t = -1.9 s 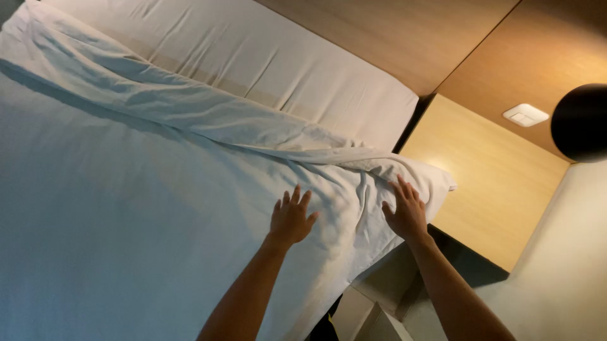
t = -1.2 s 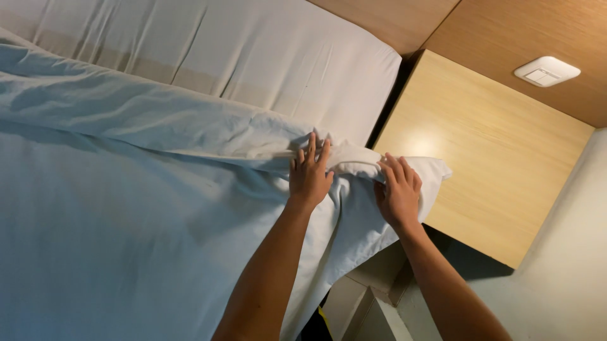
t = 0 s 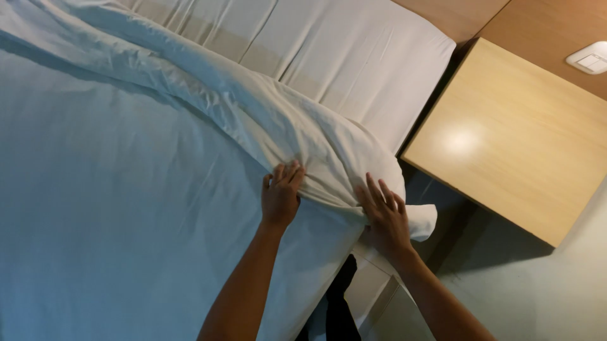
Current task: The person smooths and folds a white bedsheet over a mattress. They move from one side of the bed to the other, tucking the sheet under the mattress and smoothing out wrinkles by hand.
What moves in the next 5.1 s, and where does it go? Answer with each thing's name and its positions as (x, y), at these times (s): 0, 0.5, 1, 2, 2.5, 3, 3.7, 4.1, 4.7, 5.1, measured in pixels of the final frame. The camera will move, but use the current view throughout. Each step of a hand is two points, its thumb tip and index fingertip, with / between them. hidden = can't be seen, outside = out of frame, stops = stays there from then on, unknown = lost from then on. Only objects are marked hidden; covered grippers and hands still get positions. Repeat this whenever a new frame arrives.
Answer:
white top bedsheet: (171, 175) (148, 192) (148, 192) (175, 155) (174, 147) (170, 156) (155, 153) (151, 145) (148, 144) (151, 149)
left hand: (289, 186)/(301, 167) (276, 243)/(270, 220) (257, 187)/(239, 171) (244, 88)/(224, 75) (247, 96)/(228, 81) (243, 98)/(226, 84) (241, 97)/(222, 83) (234, 90)/(214, 71) (200, 75)/(178, 63) (163, 60)/(147, 47)
right hand: (369, 215)/(359, 187) (345, 249)/(348, 207) (331, 174)/(327, 141) (259, 68)/(251, 38) (258, 70)/(247, 40) (259, 75)/(249, 47) (259, 76)/(249, 48) (251, 66)/(241, 37) (197, 39)/(182, 14) (183, 52)/(169, 14)

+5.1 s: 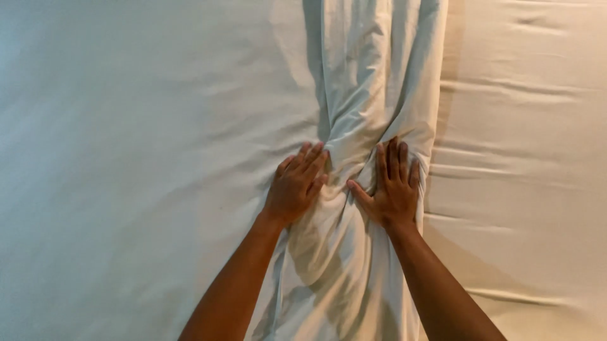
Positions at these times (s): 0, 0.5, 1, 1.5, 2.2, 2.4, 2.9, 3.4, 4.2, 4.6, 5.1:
white top bedsheet: (242, 175) (229, 204) (226, 213) (230, 219) (233, 203) (237, 203) (239, 200) (238, 201) (243, 209) (245, 206) (248, 207)
left hand: (323, 178)/(325, 152) (309, 185)/(321, 155) (298, 215)/(333, 212) (303, 235)/(321, 209) (295, 219)/(321, 210) (303, 221)/(323, 212) (298, 211)/(339, 203) (285, 207)/(323, 193) (277, 240)/(303, 235) (282, 227)/(307, 222) (286, 224)/(309, 220)
right hand: (350, 184)/(384, 144) (338, 251)/(365, 219) (334, 271)/(361, 242) (337, 273)/(364, 245) (389, 266)/(399, 244) (412, 257)/(425, 233) (409, 258)/(424, 235) (411, 259)/(425, 235) (412, 262)/(428, 239) (429, 262)/(444, 245) (389, 291)/(404, 253)

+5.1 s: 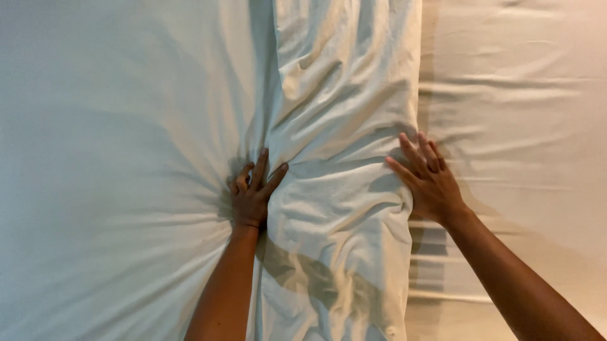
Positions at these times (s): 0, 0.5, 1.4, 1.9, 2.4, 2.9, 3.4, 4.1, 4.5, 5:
white top bedsheet: (218, 170) (218, 168) (198, 182) (182, 171) (174, 177) (168, 186) (161, 198) (166, 199) (162, 189) (164, 170)
left hand: (265, 178)/(286, 164) (259, 177)/(282, 162) (254, 147)/(262, 124) (250, 180)/(271, 157) (260, 170)/(280, 149) (247, 181)/(272, 160) (237, 206)/(250, 179) (248, 224)/(269, 205) (223, 209)/(219, 186) (293, 142)/(279, 113)
right hand: (387, 204)/(386, 157) (396, 209)/(377, 178) (388, 167)/(359, 154) (375, 173)/(340, 157) (365, 160)/(336, 156) (382, 187)/(334, 161) (380, 187)/(350, 175) (374, 219)/(350, 200) (400, 173)/(398, 141) (307, 144)/(308, 111)

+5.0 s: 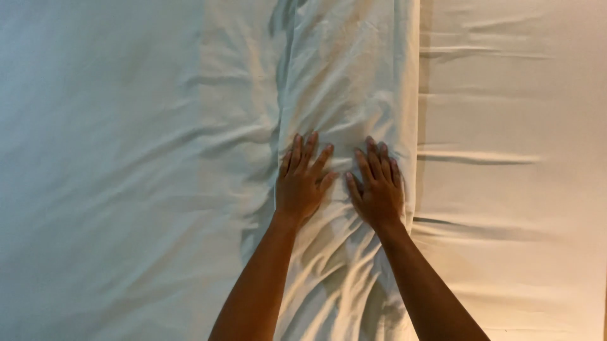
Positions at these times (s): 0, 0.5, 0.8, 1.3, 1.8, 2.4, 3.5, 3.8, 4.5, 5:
white top bedsheet: (218, 166) (213, 164) (211, 171) (212, 167) (222, 165) (229, 187) (238, 170) (239, 170) (246, 178) (242, 187)
left hand: (334, 173)/(330, 145) (322, 194)/(311, 165) (321, 218)/(311, 187) (320, 198)/(313, 168) (317, 179)/(311, 151) (320, 233)/(317, 206) (311, 122)/(335, 98) (307, 107)/(327, 92) (320, 212)/(305, 191) (315, 209)/(308, 193)
right hand: (346, 178)/(355, 151) (350, 164)/(361, 135) (351, 165)/(363, 136) (350, 178)/(359, 150) (351, 199)/(360, 173) (349, 181)/(360, 153) (360, 222)/(374, 197) (362, 231)/(375, 206) (361, 225)/(375, 201) (361, 226)/(376, 202)

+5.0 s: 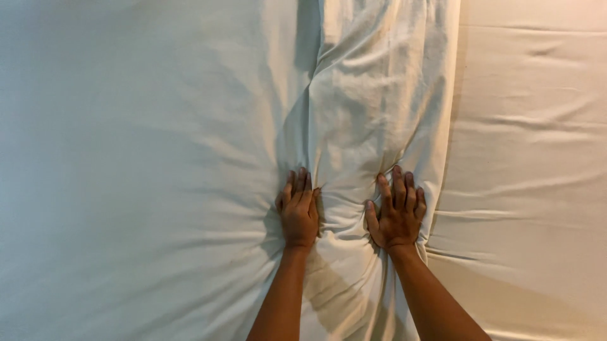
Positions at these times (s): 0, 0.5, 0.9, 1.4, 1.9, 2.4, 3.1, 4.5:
white top bedsheet: (237, 175) (241, 175) (239, 171) (248, 173) (251, 176) (252, 187) (245, 195) (210, 195)
left hand: (318, 192)/(309, 175) (313, 184)/(307, 168) (310, 182)/(303, 166) (299, 177)/(288, 158) (368, 255)/(359, 222) (343, 236)/(335, 207) (334, 221)/(324, 194) (265, 181)/(266, 156)
right hand: (369, 204)/(382, 177) (377, 203)/(389, 172) (425, 198)/(432, 170) (428, 200)/(436, 174) (433, 197)/(442, 170) (436, 187)/(446, 160) (359, 234)/(364, 201) (393, 201)/(359, 190)

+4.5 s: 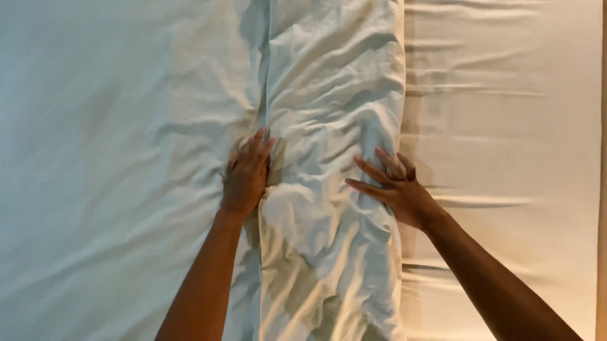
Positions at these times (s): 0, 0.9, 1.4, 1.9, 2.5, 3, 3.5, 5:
white top bedsheet: (209, 166) (211, 164) (211, 181) (219, 214) (224, 190) (245, 131) (255, 126) (287, 141)
left hand: (263, 159)/(267, 135) (275, 183)/(293, 164) (273, 213)/(295, 201) (285, 255)/(305, 244) (334, 240)/(336, 215) (343, 213)/(346, 188) (346, 203)/(348, 179) (352, 180)/(353, 158)
right hand: (382, 191)/(351, 176) (382, 216)/(361, 185) (383, 245)/(362, 219) (399, 276)/(370, 261) (374, 252)/(381, 224) (354, 214)/(371, 187) (357, 204)/(373, 178) (374, 205)/(388, 189)

